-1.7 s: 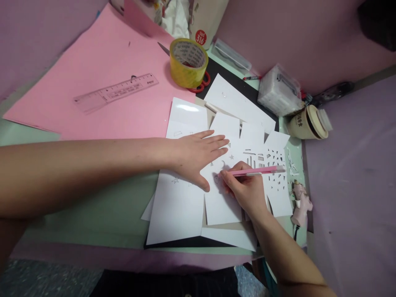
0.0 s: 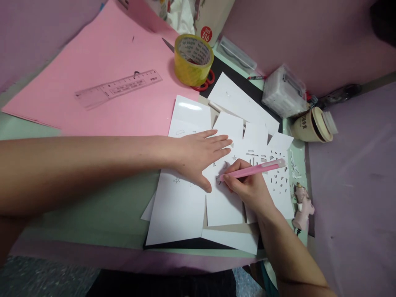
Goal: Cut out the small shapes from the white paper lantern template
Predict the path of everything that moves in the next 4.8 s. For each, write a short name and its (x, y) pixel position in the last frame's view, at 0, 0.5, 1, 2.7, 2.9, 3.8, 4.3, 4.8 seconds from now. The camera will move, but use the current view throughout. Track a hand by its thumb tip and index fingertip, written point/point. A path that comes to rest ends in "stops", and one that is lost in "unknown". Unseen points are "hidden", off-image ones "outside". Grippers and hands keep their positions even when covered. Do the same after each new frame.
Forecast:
pink pen-style craft knife: (252, 170) (264, 210) (241, 225) (276, 214) (274, 215) (270, 218) (266, 218) (276, 209)
white paper lantern template: (228, 171) (228, 171) (228, 171) (255, 186) (255, 189) (262, 203) (262, 203) (254, 193)
right hand: (223, 176)/(230, 179) (239, 189)/(234, 179) (226, 202)/(221, 193) (280, 203)/(265, 190) (278, 203)/(262, 191) (271, 208)/(257, 200) (267, 204)/(258, 190) (261, 199)/(256, 190)

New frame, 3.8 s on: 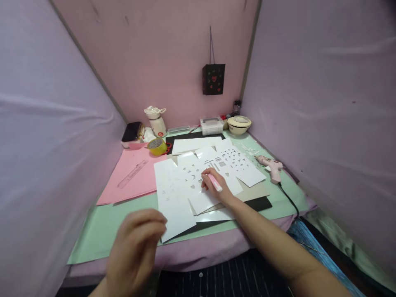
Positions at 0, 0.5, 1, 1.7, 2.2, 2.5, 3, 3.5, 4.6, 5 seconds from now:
pink pen-style craft knife: (214, 181) (216, 184) (218, 176) (209, 182) (209, 191) (209, 192) (209, 193) (206, 192) (210, 178) (209, 173)
left hand: (161, 232)/(171, 228) (230, 135)/(234, 125) (195, 196)/(199, 174) (199, 193)/(200, 175) stops
right hand: (204, 175)/(204, 178) (205, 175)/(203, 173) (205, 176)/(207, 175) (198, 181)/(200, 181) (200, 190)/(199, 187) (201, 190)/(199, 187) (200, 191)/(198, 187) (199, 189)/(197, 188) (200, 181)/(200, 177) (198, 179)/(201, 180)

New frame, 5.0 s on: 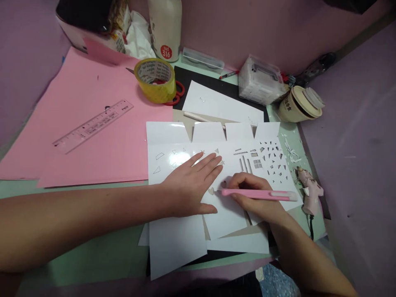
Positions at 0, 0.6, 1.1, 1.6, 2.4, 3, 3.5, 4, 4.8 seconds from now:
pink pen-style craft knife: (257, 194) (251, 196) (252, 193) (252, 194) (263, 180) (294, 196) (182, 281) (253, 186) (284, 144)
white paper lantern template: (224, 176) (224, 176) (224, 176) (224, 176) (224, 176) (224, 176) (224, 176) (224, 176) (232, 174)
left hand: (217, 210)/(222, 169) (218, 209)/(223, 168) (217, 210)/(222, 168) (216, 210)/(222, 168) (234, 277)/(238, 219) (144, 150)/(133, 140) unknown
right hand: (229, 193)/(233, 193) (222, 198)/(230, 200) (224, 195)/(230, 195) (225, 195)/(229, 195) (245, 179)/(245, 180) (299, 181)/(283, 167) outside unknown

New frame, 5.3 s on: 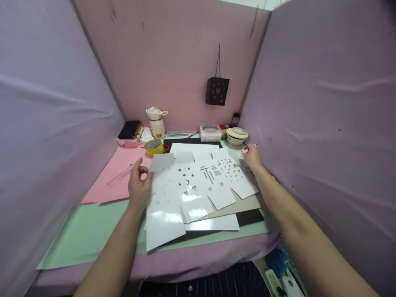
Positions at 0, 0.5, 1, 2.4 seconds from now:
pink pen-style craft knife: (246, 150) (235, 159) (248, 156) (258, 146)
white paper lantern template: (200, 181) (195, 174) (194, 172) (202, 168)
left hand: (153, 173)/(141, 158) (146, 171)/(134, 159) (140, 170)/(126, 159) (152, 174)/(140, 163)
right hand: (245, 151)/(243, 150) (230, 154)/(234, 153) (237, 152)/(243, 151) (248, 139)/(254, 139)

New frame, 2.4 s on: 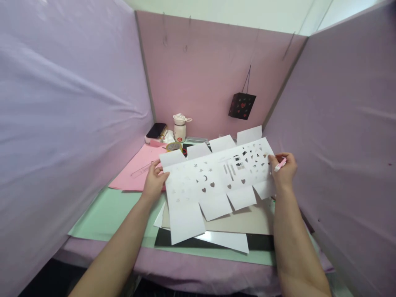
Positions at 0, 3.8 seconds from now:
pink pen-style craft knife: (280, 165) (224, 190)
white paper lantern template: (218, 177) (215, 186)
left hand: (171, 172)/(162, 160) outside
right hand: (270, 156)/(276, 157) (217, 185)/(216, 184)

